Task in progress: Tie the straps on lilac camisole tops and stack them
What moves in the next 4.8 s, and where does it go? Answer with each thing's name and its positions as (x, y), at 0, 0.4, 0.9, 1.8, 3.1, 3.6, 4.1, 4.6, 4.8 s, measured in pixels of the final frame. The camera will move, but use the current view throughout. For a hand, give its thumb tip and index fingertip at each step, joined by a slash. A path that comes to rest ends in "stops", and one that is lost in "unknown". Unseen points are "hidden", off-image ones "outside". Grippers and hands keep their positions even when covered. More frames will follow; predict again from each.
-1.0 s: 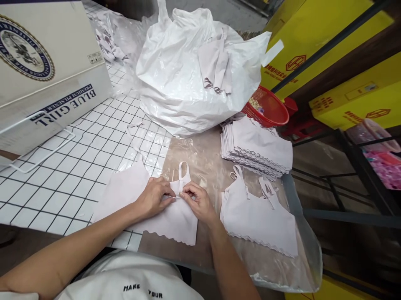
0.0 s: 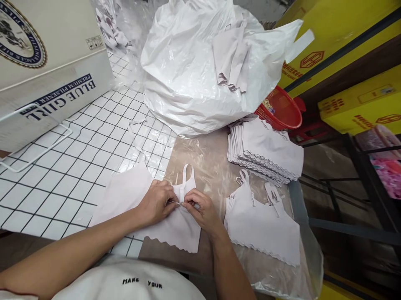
lilac camisole top: (154, 218) (153, 217) (153, 219) (154, 212) (148, 209) (147, 218) (149, 219) (149, 216) (150, 215)
left hand: (176, 202)/(175, 206) (178, 200)/(169, 207) (180, 200)/(176, 206) (140, 177)/(147, 170) (142, 186)/(150, 170) (142, 184)/(149, 170) (141, 186)/(149, 172) (141, 177)/(141, 179) (142, 174)/(140, 177)
right hand: (182, 201)/(184, 207) (179, 199)/(181, 205) (187, 195)/(190, 193) (155, 152)/(158, 155) (137, 164)/(148, 168) (161, 223)/(163, 219) (158, 200)/(155, 195) (141, 173)/(148, 173) (142, 175)/(146, 174)

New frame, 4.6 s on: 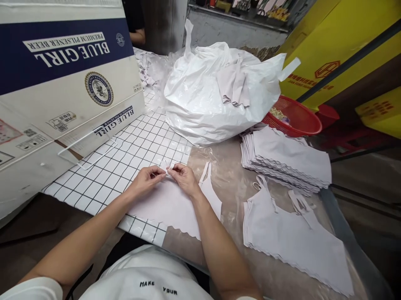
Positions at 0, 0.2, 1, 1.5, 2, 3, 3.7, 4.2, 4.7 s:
lilac camisole top: (172, 206) (173, 206) (176, 208) (176, 208) (176, 208) (175, 208) (174, 207) outside (284, 206)
left hand: (166, 174)/(165, 177) (167, 171)/(165, 175) (164, 187)/(163, 189) (166, 188)/(163, 190) (166, 187)/(162, 190) (166, 186)/(159, 189) (142, 199)/(132, 203) (89, 286)/(101, 214) (265, 139)/(229, 134)
right hand: (167, 169)/(171, 173) (168, 172)/(169, 173) (169, 182)/(174, 185) (169, 185)/(173, 186) (169, 185)/(172, 187) (167, 185)/(169, 185) (213, 225)/(225, 234) outside/(270, 274) (397, 178)/outside

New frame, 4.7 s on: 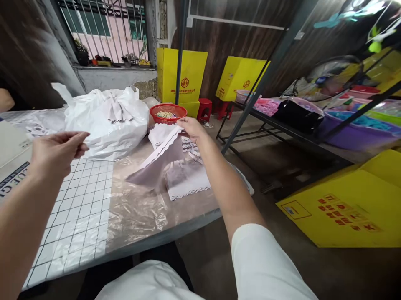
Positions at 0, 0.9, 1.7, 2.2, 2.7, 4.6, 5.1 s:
lilac camisole top: (158, 158) (149, 151) (126, 175) (186, 136) (196, 173) (191, 165) (195, 175)
left hand: (91, 132)/(86, 138) (157, 177)/(146, 159) (78, 174)/(78, 175) (164, 148)/(168, 149) (170, 186)/(174, 188) (173, 173)/(174, 166) (150, 169)/(152, 170)
right hand: (174, 123)/(178, 122) (153, 101)/(160, 107) (171, 138)/(176, 136) (213, 136)/(218, 136) (223, 174)/(224, 173) (181, 178)/(182, 175) (181, 178)/(182, 176)

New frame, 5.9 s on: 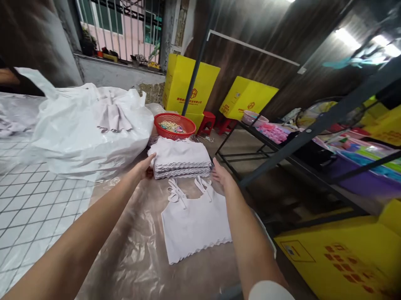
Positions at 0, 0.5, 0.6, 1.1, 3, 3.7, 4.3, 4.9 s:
stack of lilac camisoles: (180, 161) (182, 160) (183, 160) (184, 160) outside outside stops
lilac camisole top: hidden hidden hidden hidden (13, 293) outside outside outside
left hand: (158, 153)/(157, 163) (170, 153)/(167, 158) (169, 154)/(167, 159) (169, 153)/(165, 160) outside (73, 215)/(64, 225) (73, 213)/(89, 200) outside
right hand: (213, 161)/(210, 168) (207, 154)/(206, 163) (208, 153)/(206, 163) (210, 147)/(202, 160) (103, 257)/(112, 250) (94, 205)/(93, 210) (86, 204)/(86, 208) (24, 252)/(25, 258)

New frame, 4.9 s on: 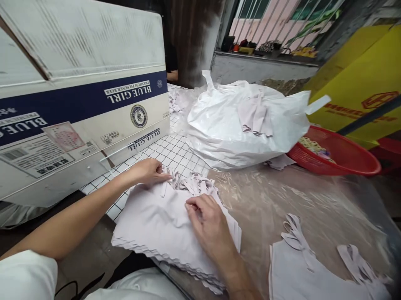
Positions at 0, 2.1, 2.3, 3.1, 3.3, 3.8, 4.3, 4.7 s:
lilac camisole top: (169, 220) (170, 220) (170, 220) (170, 220) (165, 221) (162, 231) (260, 229) (331, 195)
lilac camisole top: hidden hidden hidden hidden hidden hidden (199, 223) (257, 214)
left hand: (172, 178)/(155, 175) (150, 179)/(148, 174) unknown

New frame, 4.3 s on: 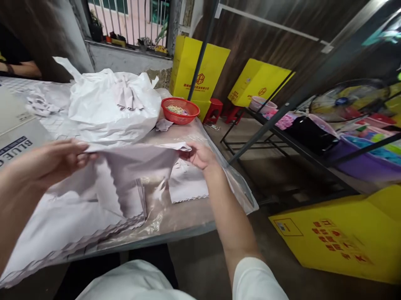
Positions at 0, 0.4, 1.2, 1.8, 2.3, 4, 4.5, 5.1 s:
lilac camisole top: (135, 161) (172, 128) (196, 164) (198, 179) (200, 182) (191, 178) stops
lilac camisole top: (105, 187) (144, 157) (144, 157) (144, 157) (144, 157) (56, 140) (66, 224) (62, 223)
left hand: (83, 143)/(82, 153) (144, 129)/(141, 125) (178, 168)/(173, 169) (183, 191)/(171, 195) (175, 195)/(170, 198) (17, 178)/(28, 167) (17, 243)/(14, 222) unknown
right hand: (183, 143)/(184, 143) (203, 129)/(201, 127) (219, 159)/(223, 160) (225, 184)/(231, 187) (227, 185)/(232, 189) (60, 101)/(72, 107) (117, 196)/(128, 184) (111, 181)/(113, 185)

